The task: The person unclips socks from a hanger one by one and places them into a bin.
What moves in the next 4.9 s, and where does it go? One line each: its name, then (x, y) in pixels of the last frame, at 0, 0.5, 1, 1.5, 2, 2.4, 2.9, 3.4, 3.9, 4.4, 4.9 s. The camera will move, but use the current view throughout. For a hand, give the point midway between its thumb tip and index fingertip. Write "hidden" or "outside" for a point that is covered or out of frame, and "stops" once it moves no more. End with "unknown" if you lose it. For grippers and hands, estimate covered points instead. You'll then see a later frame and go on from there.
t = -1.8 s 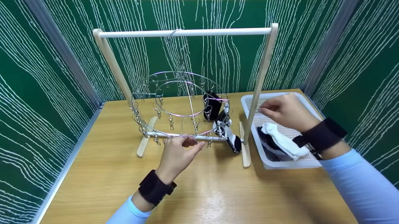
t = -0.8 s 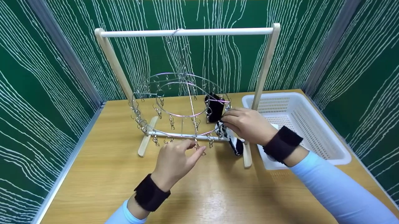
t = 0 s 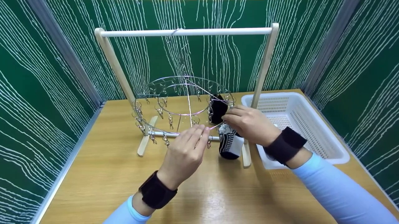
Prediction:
round metal clip hanger: (185, 105) (188, 103) (191, 101) (195, 97) (196, 96) (197, 97) (198, 97) (198, 97) (197, 98) (193, 99) (191, 100)
left hand: (215, 132) (208, 131) (197, 129) (185, 123) (181, 122) (183, 124) (210, 140) stops
right hand: (232, 119) (229, 122) (231, 117) (232, 117) (231, 125) (231, 127) (230, 127) (230, 127) (230, 128) (231, 128) (229, 151)

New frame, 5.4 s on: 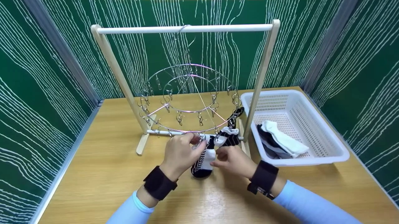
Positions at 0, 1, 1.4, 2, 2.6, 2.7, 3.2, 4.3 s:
white and black checkered sock: (204, 158) (205, 162) (207, 165) (220, 174) (253, 157) (259, 149) (282, 122) (280, 125)
right hand: (221, 161) (215, 163) (218, 167) (238, 173) (264, 152) (271, 146) (295, 119) (294, 127)

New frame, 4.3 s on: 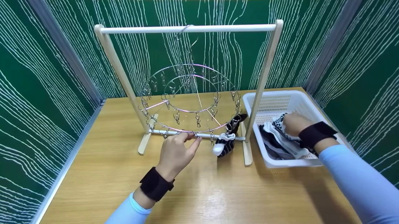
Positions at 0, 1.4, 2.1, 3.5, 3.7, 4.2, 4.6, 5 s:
white and black checkered sock: (282, 126) hidden (286, 137) stops
left hand: (206, 137) (196, 136) (186, 135) (209, 139) (212, 139) (216, 140) stops
right hand: (296, 128) (256, 116) (238, 119) (234, 124) stops

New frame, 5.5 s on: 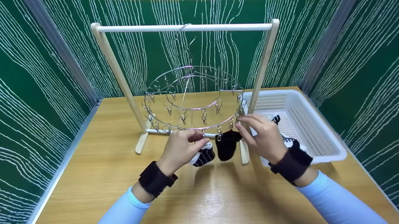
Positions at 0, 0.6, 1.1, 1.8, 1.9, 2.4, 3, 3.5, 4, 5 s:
black sock with white stripes: (204, 156) (204, 156) (205, 156) (205, 158) (206, 159) (208, 162) (216, 165) (236, 149) (265, 123) (293, 109)
right hand: (245, 123) (227, 155) (217, 157) (217, 162) (218, 163) (226, 167) (236, 169) (254, 157) (279, 133) (311, 114)

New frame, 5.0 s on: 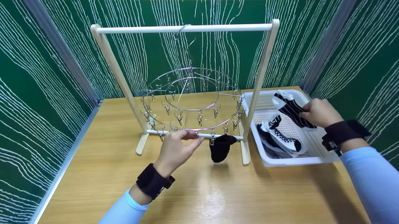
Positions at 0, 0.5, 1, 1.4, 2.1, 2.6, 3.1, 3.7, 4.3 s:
black sock with white stripes: (293, 110) (284, 126) (286, 134) stops
left hand: (209, 137) (208, 137) (206, 137) (204, 137) (197, 136) (190, 138) (193, 133) (187, 127) (202, 137)
right hand: (312, 115) (301, 128) (292, 138) (282, 126) (249, 116) (241, 118) (242, 120) (238, 122) (232, 124)

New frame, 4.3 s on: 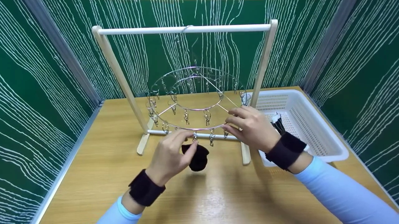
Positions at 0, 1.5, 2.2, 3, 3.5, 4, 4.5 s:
plain black sock: (198, 157) (198, 157) (198, 157) (196, 157) (198, 159) (207, 166) (222, 163)
right hand: (233, 124) (233, 145) (210, 155) (203, 156) (206, 160) (217, 165) (234, 163)

